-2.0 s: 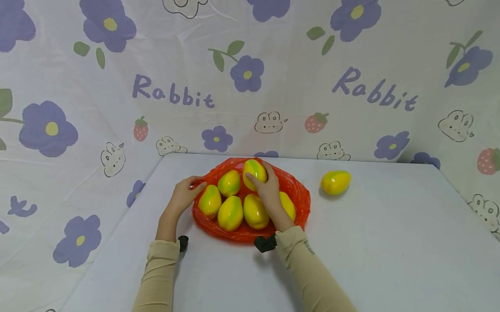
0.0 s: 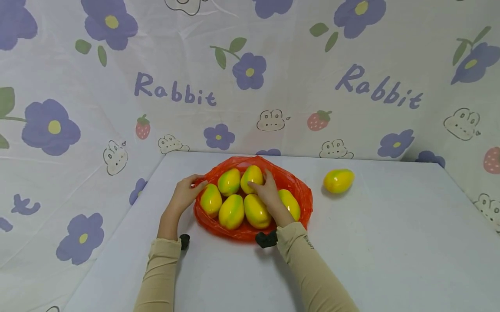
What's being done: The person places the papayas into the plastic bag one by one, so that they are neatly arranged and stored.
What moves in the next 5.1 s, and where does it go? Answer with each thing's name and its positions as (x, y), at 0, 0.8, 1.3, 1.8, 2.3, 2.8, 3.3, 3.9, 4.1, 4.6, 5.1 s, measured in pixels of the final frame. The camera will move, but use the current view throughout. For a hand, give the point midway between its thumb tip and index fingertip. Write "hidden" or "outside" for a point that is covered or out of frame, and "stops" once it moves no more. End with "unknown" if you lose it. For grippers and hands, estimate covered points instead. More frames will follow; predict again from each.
yellow papaya: (338, 181) (338, 181) (338, 181) (338, 181) (338, 181) (338, 181) (345, 178) (353, 181) (354, 181) (346, 180) (330, 171)
right hand: (261, 173) (266, 164) (279, 158) (293, 157) (311, 158) (327, 162) (341, 165) (352, 174) (352, 175) (346, 173) (331, 166)

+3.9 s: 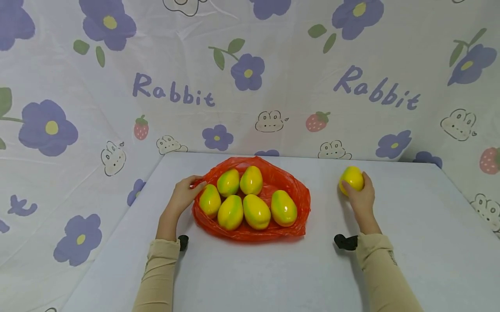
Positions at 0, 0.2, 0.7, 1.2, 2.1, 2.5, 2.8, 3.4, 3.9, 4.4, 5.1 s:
yellow papaya: (352, 181) (352, 181) (344, 180) (328, 172) (297, 166) (286, 169) (279, 172) (275, 176) (273, 179) stops
right hand: (350, 175) (351, 175) (344, 174) (329, 166) (299, 160) (289, 163) (282, 166) (277, 169) (278, 169) (279, 172) (281, 176)

